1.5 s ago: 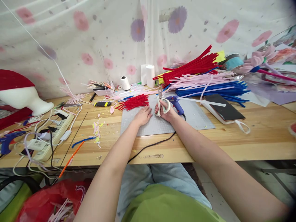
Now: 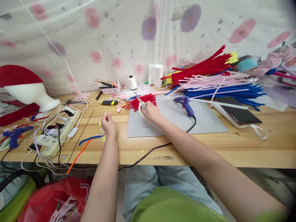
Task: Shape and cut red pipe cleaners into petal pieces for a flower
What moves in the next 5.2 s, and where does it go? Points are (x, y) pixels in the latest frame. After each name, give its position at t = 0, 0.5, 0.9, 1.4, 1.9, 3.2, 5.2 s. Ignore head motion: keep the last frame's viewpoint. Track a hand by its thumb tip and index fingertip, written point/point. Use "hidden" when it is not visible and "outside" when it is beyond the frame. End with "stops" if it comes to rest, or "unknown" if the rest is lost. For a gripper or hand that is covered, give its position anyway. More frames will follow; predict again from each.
white-handled scissors: (141, 105) (163, 106) (162, 104) (163, 102) (163, 102) (164, 106) (115, 117)
red pipe cleaner: hidden hidden hidden hidden (152, 119) (146, 117) (159, 104)
left hand: (108, 114)/(111, 116) (131, 110)/(129, 109) (138, 106)/(137, 104) (137, 100)/(139, 100) (157, 113)/(154, 113) (145, 109)/(145, 112) (112, 115)/(112, 117)
right hand: (141, 109)/(145, 107) (161, 108)/(164, 104) (166, 104)/(164, 102) (162, 107)/(160, 109) (155, 104)/(152, 102) (165, 109)/(169, 107) (160, 106)/(161, 108)

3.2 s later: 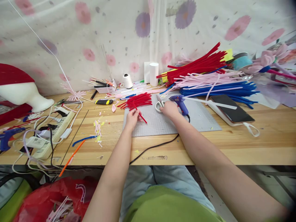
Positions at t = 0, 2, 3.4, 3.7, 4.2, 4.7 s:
white-handled scissors: (160, 105) (109, 117) stops
red pipe cleaner: (141, 117) (154, 103) (147, 106) (149, 105) stops
left hand: (140, 108)/(140, 112) (106, 115)/(106, 117) (149, 112)/(149, 109) (149, 111)/(148, 110) unknown
right hand: (161, 107)/(164, 106) (155, 105)/(156, 107) (148, 106)/(149, 106) (150, 103)/(147, 103) (150, 104)/(149, 102) (151, 102)/(152, 100)

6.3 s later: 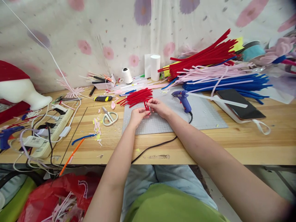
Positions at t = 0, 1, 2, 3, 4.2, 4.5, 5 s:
red pipe cleaner: (147, 106) (149, 107) (148, 108) (150, 109) (146, 114) stops
left hand: (152, 111)/(150, 110) (155, 113)/(153, 112) (154, 113)/(151, 113) (155, 115)/(152, 113) (138, 105)/(138, 103) (136, 103)/(136, 103) (135, 101)/(137, 99)
right hand: (147, 104)/(149, 105) (146, 99)/(150, 102) (146, 102)/(145, 103) (147, 103)/(149, 103) (159, 97)/(158, 96) (159, 98)/(157, 97) (152, 102)/(148, 97)

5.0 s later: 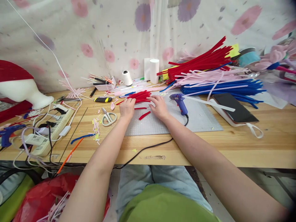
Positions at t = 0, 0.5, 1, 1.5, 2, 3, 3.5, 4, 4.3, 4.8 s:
red pipe cleaner: hidden (143, 102) (145, 107) (141, 108) (142, 108) (143, 109) (146, 112) (146, 110) (147, 109) (140, 112)
left hand: (133, 103)/(136, 101) (137, 106)/(138, 104) (145, 112)/(147, 112) (146, 115)/(148, 116) (148, 116)/(148, 118) (149, 115)/(149, 118) (151, 117)/(151, 120) (151, 117)/(150, 119) (149, 115)/(149, 116) (135, 116)/(136, 109)
right hand: (150, 104)/(146, 99) (150, 100)/(149, 99) (148, 108)/(150, 110) (143, 107)/(148, 109) (146, 103)/(147, 107) (147, 100)/(141, 103) (146, 103)/(145, 104) (147, 102)/(146, 102) (149, 100)/(148, 100) (155, 99)/(154, 98)

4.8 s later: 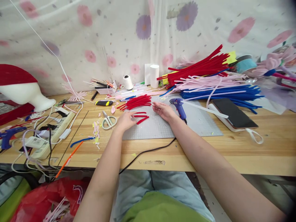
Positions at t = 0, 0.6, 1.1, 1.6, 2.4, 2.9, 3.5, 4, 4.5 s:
red pipe cleaner: (138, 113) (144, 112) (148, 112) stops
left hand: (135, 119)/(136, 112) (125, 107)/(126, 105) (141, 111)/(143, 110) (151, 116)/(151, 116) (153, 119)/(151, 118) (151, 121)/(150, 119) (153, 122)/(152, 120) (152, 120)/(150, 118) (152, 120)/(151, 119)
right hand: (155, 103)/(155, 102) (156, 102)/(155, 98) (147, 113)/(147, 113) (148, 107)/(151, 109) (146, 107)/(149, 109) (147, 107)/(144, 108) (146, 108)/(148, 109) (145, 107)/(145, 109) (145, 108)/(148, 108)

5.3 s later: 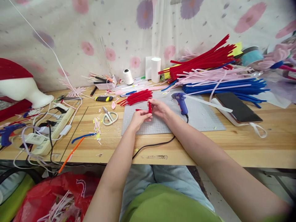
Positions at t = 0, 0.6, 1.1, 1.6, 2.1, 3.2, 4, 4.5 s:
red pipe cleaner: (150, 108) (144, 109) stops
red pipe cleaner: hidden hidden hidden (128, 86) (146, 103) (148, 106) (152, 106) (151, 107)
left hand: (153, 114)/(151, 113) (138, 109)/(136, 107) (135, 103)/(135, 101) (128, 95)/(128, 94) (138, 106)/(139, 106) (153, 114)/(152, 111) (155, 112)/(153, 109) (151, 109)/(152, 110)
right hand: (149, 100)/(150, 101) (153, 98)/(155, 100) (157, 94)/(157, 104) (156, 98)/(155, 102) (150, 103)/(150, 99) (147, 104)/(151, 104) (150, 99)/(152, 100) (149, 99)/(150, 99)

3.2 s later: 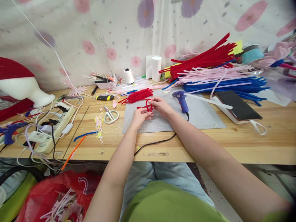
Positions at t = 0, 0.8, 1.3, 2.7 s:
left hand: (154, 112)/(153, 110) (156, 111)/(154, 107) (152, 108)/(153, 108) (156, 112)/(146, 110)

